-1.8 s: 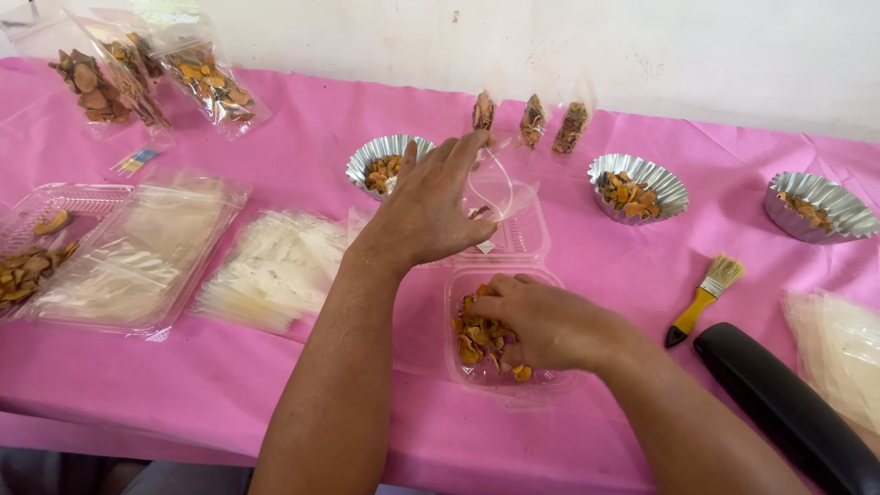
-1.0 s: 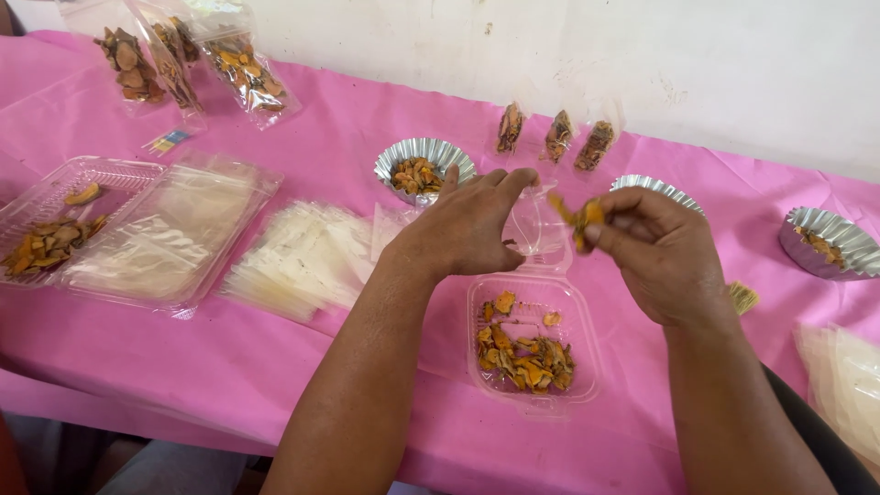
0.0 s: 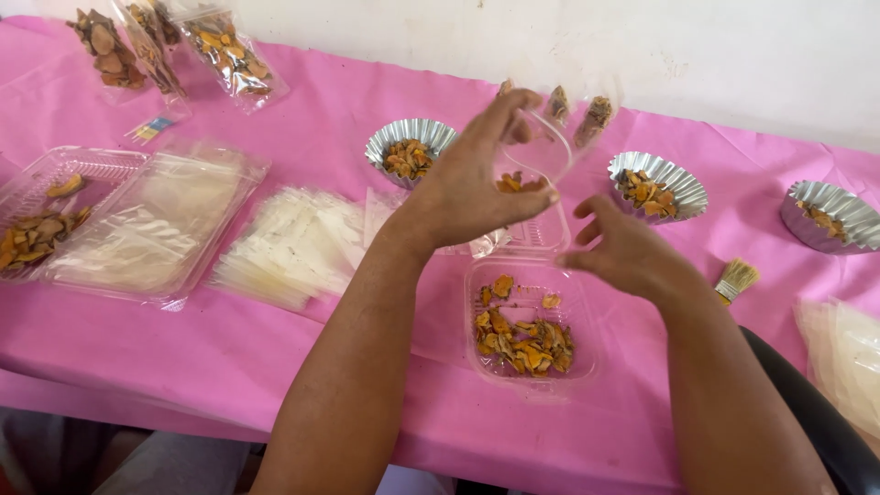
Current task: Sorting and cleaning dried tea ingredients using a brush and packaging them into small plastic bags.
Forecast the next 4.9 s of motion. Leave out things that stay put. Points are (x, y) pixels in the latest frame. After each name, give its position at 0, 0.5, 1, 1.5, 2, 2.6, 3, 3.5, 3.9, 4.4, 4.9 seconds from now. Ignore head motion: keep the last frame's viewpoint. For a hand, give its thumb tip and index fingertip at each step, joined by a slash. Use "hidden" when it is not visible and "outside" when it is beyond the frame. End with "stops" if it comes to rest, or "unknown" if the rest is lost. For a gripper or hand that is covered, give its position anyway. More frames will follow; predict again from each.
clear zip bag: (525, 165) (516, 159) (525, 186) (522, 188) (528, 194) (541, 204) (549, 190) (515, 148) (530, 165) stops
pinch of dried orange slices: hidden hidden hidden hidden (555, 284) (638, 147) (558, 174) hidden hidden hidden hidden
left hand: (552, 196)/(548, 113) (530, 186)/(518, 91) (528, 214)/(535, 124) (527, 221)/(531, 130) (530, 229)/(536, 140) (548, 240)/(546, 151) (557, 232)/(548, 139) (534, 137)/(515, 89) (547, 209)/(533, 108) (543, 200)/(527, 109) (540, 204)/(527, 114)
right hand: (555, 260)/(570, 222) (593, 261)/(588, 240) (555, 298)/(533, 293) (559, 305)/(539, 280) (569, 300)/(537, 278) (649, 158)/(668, 116) (573, 178)/(576, 141) (600, 196)/(593, 179) (528, 316)/(523, 290) (557, 306)/(527, 307) (532, 312)/(516, 315)

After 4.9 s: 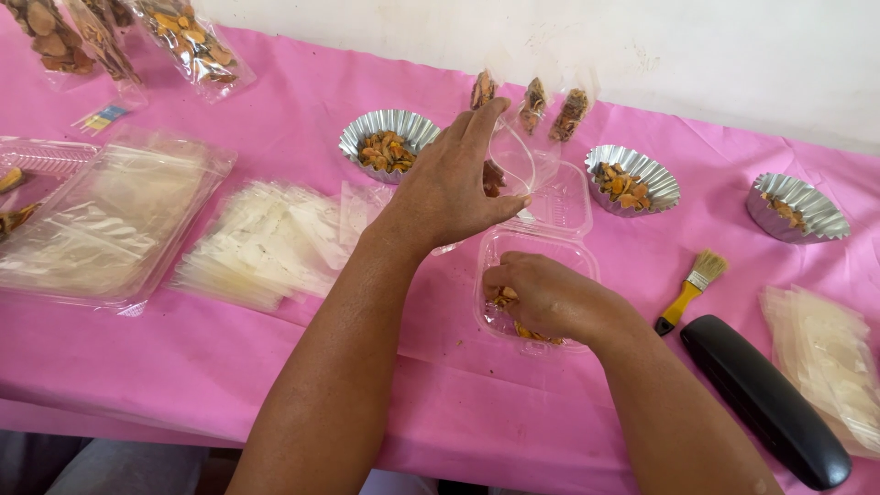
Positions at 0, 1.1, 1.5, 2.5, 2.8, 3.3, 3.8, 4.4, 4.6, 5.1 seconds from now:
clear zip bag: (507, 165) (521, 173) (510, 151) (507, 152) (512, 158) (515, 163) (491, 126) (508, 148) (510, 151) (519, 153)
pinch of dried orange slices: hidden hidden hidden (561, 279) (660, 140) hidden hidden hidden hidden hidden
pinch of dried orange slices: hidden hidden hidden hidden hidden hidden hidden (529, 310) (530, 313) (568, 276)
left hand: (520, 199)/(507, 106) (532, 214)/(526, 113) (539, 175)/(511, 79) (534, 183)/(507, 94) (541, 191)/(509, 90) (538, 198)/(513, 103) (519, 135)/(484, 69) (532, 168)/(500, 94) (531, 170)/(505, 95) (538, 176)/(511, 89)
right hand: (513, 308)/(497, 311) (557, 142)/(547, 108) (591, 248)/(572, 222) (553, 291)/(550, 285) (661, 158)/(657, 131) (583, 78)/(574, 54) (521, 315)/(500, 272) (542, 327)/(510, 307) (540, 324)/(528, 324) (568, 278)/(563, 268)

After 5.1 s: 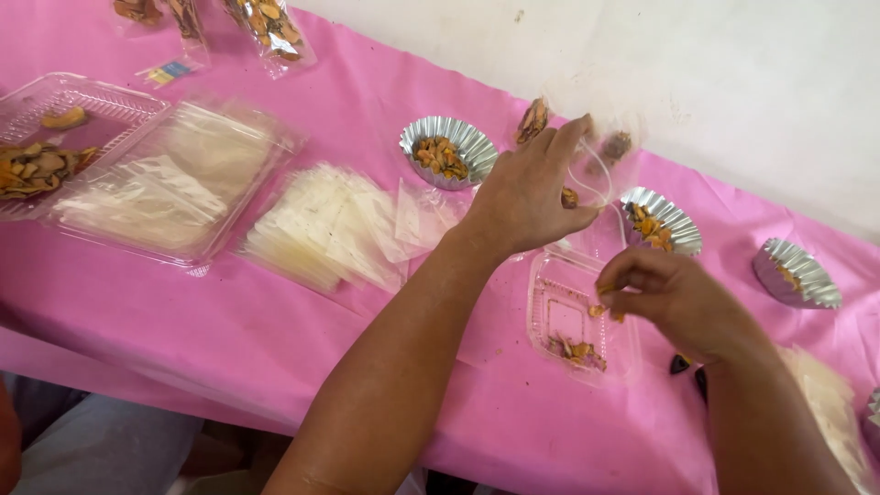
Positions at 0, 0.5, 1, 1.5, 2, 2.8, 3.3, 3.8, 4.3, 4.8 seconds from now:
small clear clamshell container: (583, 279) (583, 279) (583, 279) (580, 296) (588, 306) (590, 301) (581, 297) (585, 297) (577, 296) (582, 304)
pinch of dried orange slices: (605, 302) (619, 155) hidden hidden hidden hidden hidden hidden hidden hidden
left hand: (598, 206)/(587, 122) (601, 218)/(593, 138) (617, 206)/(587, 123) (613, 210)/(592, 130) (605, 214)/(591, 135) (609, 215)/(592, 132) (608, 212)/(589, 132) (605, 214)/(591, 134) (609, 211)/(591, 137) (608, 224)/(594, 143)
right hand: (605, 304)/(602, 294) (628, 159)/(635, 138) (666, 226)/(655, 210) (589, 326)/(579, 316) (580, 394)/(558, 358) (581, 353)/(568, 358) (621, 377)/(591, 381) (574, 383)/(554, 338) (558, 373)/(548, 378) (611, 300)/(600, 290)

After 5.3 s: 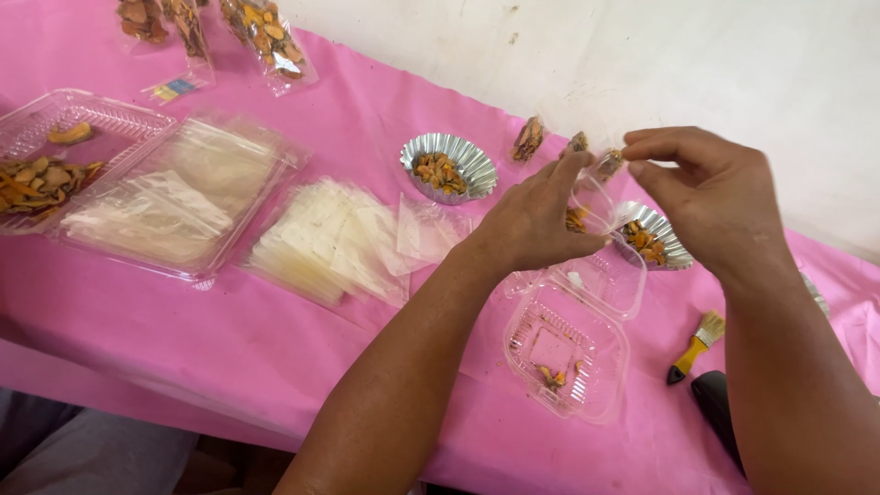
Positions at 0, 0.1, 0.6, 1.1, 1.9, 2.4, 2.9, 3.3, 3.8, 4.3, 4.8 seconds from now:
clear zip bag: (584, 209) (586, 210) (579, 207) (575, 212) (581, 212) (582, 211) (580, 208) (616, 198) (634, 224) (645, 232) (651, 225)
left hand: (604, 245)/(591, 164) (608, 242)/(593, 161) (605, 234)/(589, 153) (598, 235)/(585, 163) (602, 238)/(592, 162) (604, 238)/(595, 161) (610, 240)/(590, 156) (571, 232)/(580, 185) (546, 237)/(557, 230) (562, 253)/(573, 244) (579, 252)/(572, 203)
right hand: (634, 165)/(627, 154) (659, 156)/(655, 141) (586, 385)/(566, 363) (566, 386)/(547, 378) (643, 289)/(637, 277) (648, 175)/(635, 163) (623, 200)/(625, 195) (706, 201)/(691, 191) (740, 223)/(723, 213) (744, 225)/(735, 218) (751, 241)/(749, 234)

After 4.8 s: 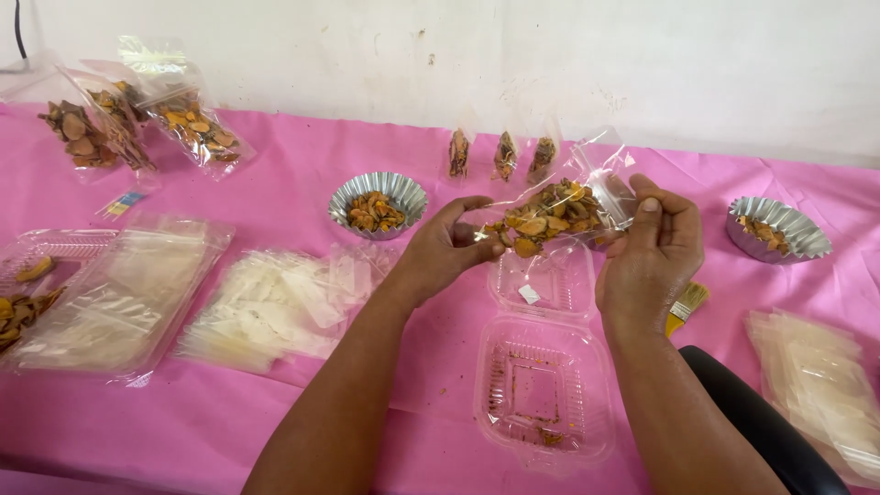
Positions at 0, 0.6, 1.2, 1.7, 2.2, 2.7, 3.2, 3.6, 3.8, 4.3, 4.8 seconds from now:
clear zip bag: (557, 210) (557, 212) (548, 243) (536, 254) (519, 243) (504, 237) (502, 245) (507, 248) (522, 254) (532, 258) (531, 269)
left hand: (499, 254)/(488, 207) (498, 252)/(499, 236) (488, 219)/(483, 182) (504, 221)/(505, 204) (484, 201)/(492, 192) (460, 187)/(467, 181) (473, 192)/(475, 188) (481, 199)/(480, 194) (498, 206)/(498, 202) (503, 216)/(500, 207) (501, 230)/(502, 217)
right hand: (652, 203)/(646, 196) (648, 190)/(648, 195) (576, 212)/(577, 219) (553, 232)/(532, 206) (542, 227)/(535, 212) (542, 233)/(533, 210) (544, 226)/(534, 223) (549, 223)/(541, 200) (550, 215)/(542, 208) (560, 213)/(553, 210) (543, 227)/(546, 221)

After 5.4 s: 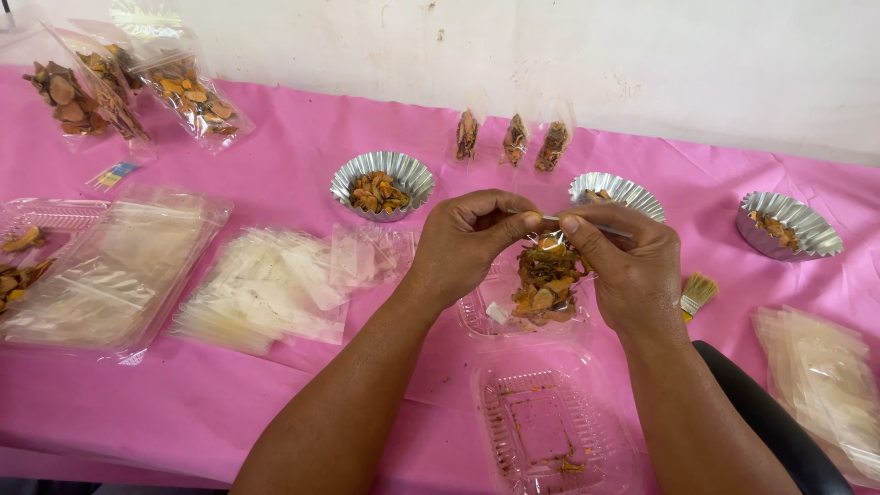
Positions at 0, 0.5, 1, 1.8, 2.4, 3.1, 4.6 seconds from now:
clear zip bag: (549, 269) (542, 261) (541, 257) (536, 256) (548, 271) (533, 245) (519, 224)
left hand: (537, 217)/(537, 207) (528, 208)/(527, 200) (526, 207)/(527, 199) (519, 202)/(518, 191) (545, 221)/(544, 211) (504, 190)/(512, 179) (472, 170)/(474, 162)
right hand: (558, 217)/(561, 214) (577, 211)/(576, 208) (575, 214)/(573, 208) (588, 206)/(575, 201) (557, 219)/(566, 209) (601, 206)/(583, 198) (559, 233)/(551, 214)

